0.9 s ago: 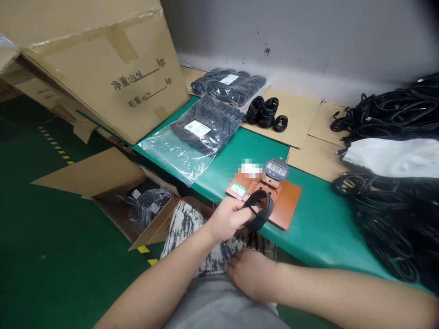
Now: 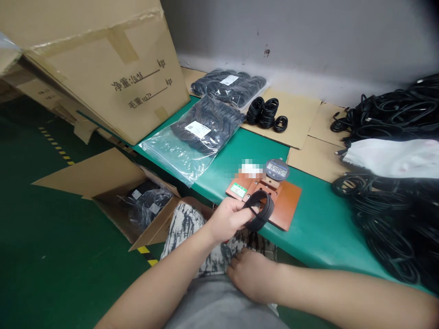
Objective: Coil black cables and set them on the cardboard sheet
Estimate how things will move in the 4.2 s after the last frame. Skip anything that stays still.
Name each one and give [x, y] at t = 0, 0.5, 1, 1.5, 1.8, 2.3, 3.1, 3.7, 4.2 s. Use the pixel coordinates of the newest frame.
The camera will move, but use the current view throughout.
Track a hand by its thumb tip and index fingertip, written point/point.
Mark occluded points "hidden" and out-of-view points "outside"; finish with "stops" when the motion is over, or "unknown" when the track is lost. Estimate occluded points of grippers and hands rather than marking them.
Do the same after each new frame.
coiled black cable: [259, 210] [259, 210] [259, 210] [259, 210] [260, 210] [259, 210] [259, 210] [256, 216] [217, 224]
left hand: [262, 208]/[238, 223] [261, 208]/[237, 224] [262, 211]/[238, 224] [261, 209]/[238, 224] [262, 209]/[238, 224] [262, 209]/[238, 224] [262, 209]/[238, 224] [258, 213]/[240, 233] [220, 224]/[214, 242]
right hand: [240, 280]/[234, 275] [241, 281]/[235, 276] [240, 281]/[234, 275] [241, 282]/[235, 276] [240, 281]/[234, 275] [241, 281]/[235, 275] [240, 281]/[234, 274] [237, 280]/[233, 274] [209, 252]/[205, 241]

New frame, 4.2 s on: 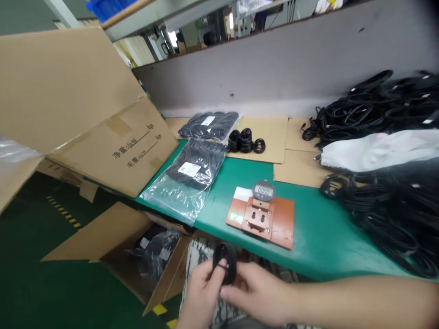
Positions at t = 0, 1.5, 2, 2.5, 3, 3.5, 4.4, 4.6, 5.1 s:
coiled black cable: [225, 263] [227, 269] [225, 267] [220, 280] [227, 277] [217, 272] [225, 266] stops
left hand: [227, 264]/[226, 285] [224, 259]/[226, 260] [223, 266]/[226, 263] [208, 243]/[228, 268] [219, 254]/[240, 254] [235, 278]/[221, 245] [220, 260]/[224, 243] [222, 263]/[226, 244] [225, 263]/[229, 245]
right hand: [223, 299]/[218, 287] [222, 274]/[223, 281] [224, 273]/[228, 278] [223, 293]/[225, 296] [223, 293]/[222, 291] [231, 289]/[224, 269] [227, 279]/[224, 268] [226, 275]/[223, 266] [226, 274]/[223, 267]

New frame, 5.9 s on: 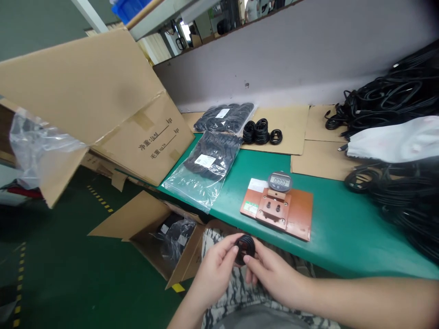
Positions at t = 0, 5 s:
coiled black cable: [244, 249] [275, 133]
left hand: [238, 247]/[245, 234] [250, 137]/[247, 115]

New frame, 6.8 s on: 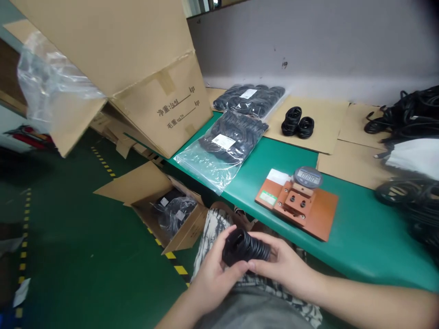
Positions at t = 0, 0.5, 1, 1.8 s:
left hand: [241, 261]/[234, 227] [250, 278]/[247, 247] [249, 266]/[249, 241] [252, 264]/[245, 236]
right hand: [247, 266]/[240, 238] [251, 269]/[239, 239] [247, 257]/[244, 248] [249, 250]/[247, 229]

